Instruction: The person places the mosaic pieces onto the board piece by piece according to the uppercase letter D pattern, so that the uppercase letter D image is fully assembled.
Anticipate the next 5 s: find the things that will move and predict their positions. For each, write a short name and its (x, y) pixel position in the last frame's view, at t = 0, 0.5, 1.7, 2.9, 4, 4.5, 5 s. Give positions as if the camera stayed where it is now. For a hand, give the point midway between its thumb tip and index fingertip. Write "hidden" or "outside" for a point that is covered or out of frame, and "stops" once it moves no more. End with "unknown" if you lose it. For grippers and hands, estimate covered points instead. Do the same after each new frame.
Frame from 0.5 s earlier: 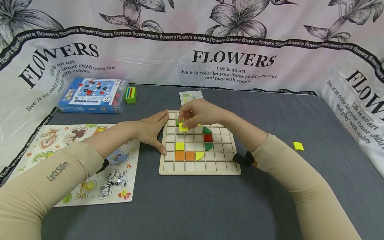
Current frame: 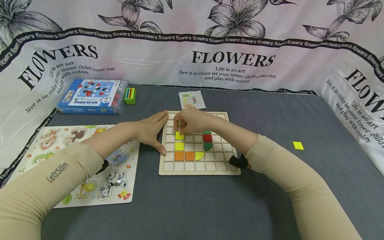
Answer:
yellow square mosaic tile: (298, 145) (298, 145) (298, 145) (298, 145) (295, 140) (273, 132) (232, 125)
right hand: (182, 133) (182, 136) (230, 115) (298, 138) (297, 141) (271, 131) (232, 124)

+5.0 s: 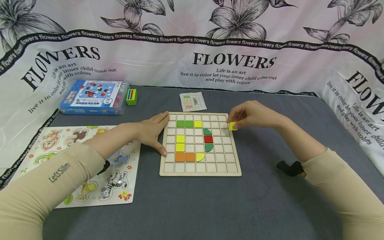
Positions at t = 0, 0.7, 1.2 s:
yellow square mosaic tile: (233, 126) (193, 126) hidden
right hand: (233, 126) (195, 124) unknown

